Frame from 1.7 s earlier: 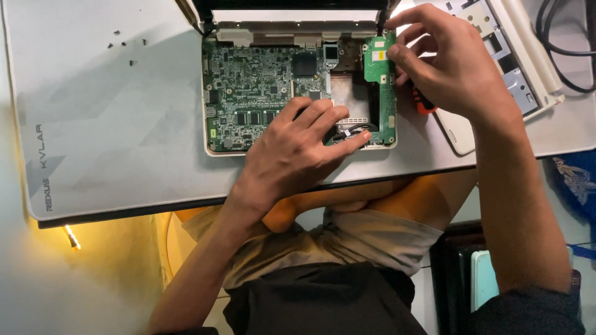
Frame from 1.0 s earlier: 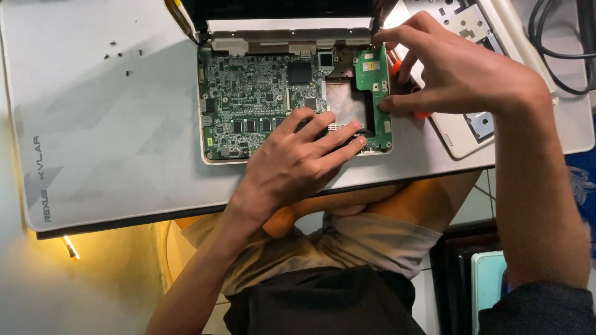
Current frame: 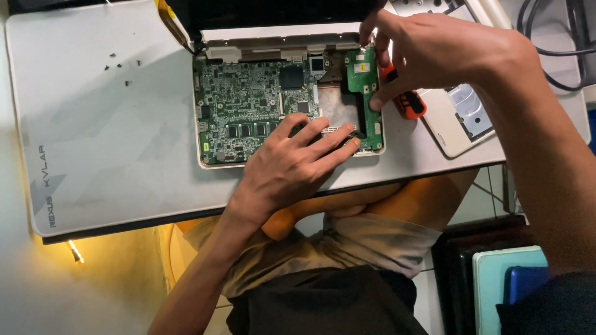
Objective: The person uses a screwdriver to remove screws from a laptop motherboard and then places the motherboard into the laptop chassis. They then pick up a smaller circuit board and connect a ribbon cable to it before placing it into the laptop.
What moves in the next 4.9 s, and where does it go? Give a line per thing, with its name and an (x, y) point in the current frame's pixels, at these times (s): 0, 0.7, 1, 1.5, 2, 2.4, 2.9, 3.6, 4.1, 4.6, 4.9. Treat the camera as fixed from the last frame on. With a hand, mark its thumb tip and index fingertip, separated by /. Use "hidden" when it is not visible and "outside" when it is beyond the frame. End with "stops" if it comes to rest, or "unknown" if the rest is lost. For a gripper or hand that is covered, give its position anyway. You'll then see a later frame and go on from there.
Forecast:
small green circuit board: (371, 100) (369, 99) (368, 100) (368, 94) (365, 95) (353, 86) (345, 88) (351, 87) (366, 98) stops
left hand: (335, 156)/(356, 141) (337, 155)/(354, 140) (337, 155)/(355, 139) (349, 173)/(354, 139) (375, 113)/(357, 117) (367, 106)/(351, 116) (359, 110)/(342, 117) (364, 108)/(349, 119) (367, 110)/(358, 121) (365, 112)/(362, 123) (370, 108)/(363, 123)
right hand: (381, 110)/(369, 43) (354, 104)/(378, 56) (363, 86)/(370, 49) (369, 73)/(369, 44) (375, 49)/(370, 51) (396, 42)/(382, 50) (386, 72)/(380, 84) (374, 82)/(378, 99) (400, 69)/(375, 83) (403, 50)/(386, 56) (385, 53)/(380, 55)

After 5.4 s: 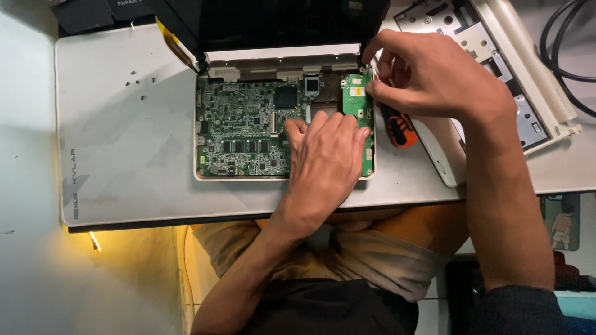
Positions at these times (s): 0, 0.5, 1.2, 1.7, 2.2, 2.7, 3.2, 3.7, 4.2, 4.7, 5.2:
left hand: (367, 130)/(356, 145) (366, 129)/(357, 150) (360, 164)/(347, 141) (367, 175)/(353, 145) (361, 174)/(356, 145) (357, 172)/(353, 144) (358, 168)/(354, 146) (359, 170)/(353, 147) (359, 170)/(352, 139) (338, 172)/(369, 152) (339, 166)/(365, 158)
right hand: (374, 86)/(368, 69) (367, 97)/(366, 75) (369, 111)/(362, 78) (370, 114)/(376, 81) (374, 110)/(370, 72) (370, 108)/(367, 69) (358, 122)/(372, 77) (353, 126)/(365, 74) (352, 119)/(374, 67) (366, 120)/(363, 63) (375, 174)/(357, 167)

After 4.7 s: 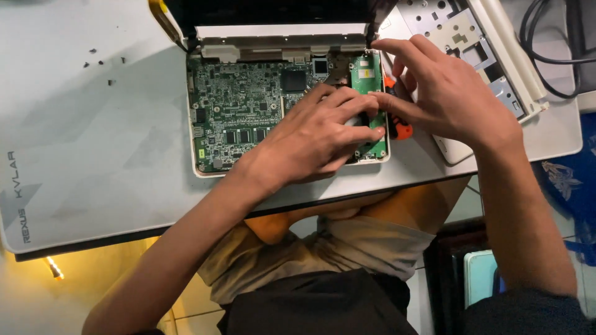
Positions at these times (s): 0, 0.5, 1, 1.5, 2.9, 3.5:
left hand: (347, 158)/(382, 135) (352, 151)/(378, 141) (363, 149)/(381, 139) (360, 161)/(384, 133) (326, 116)/(345, 79) (350, 123)/(345, 93)
right hand: (377, 103)/(374, 44) (389, 156)/(375, 150) (377, 165)/(369, 147) (403, 188)/(370, 148) (365, 101)/(374, 62) (355, 94)/(360, 69)

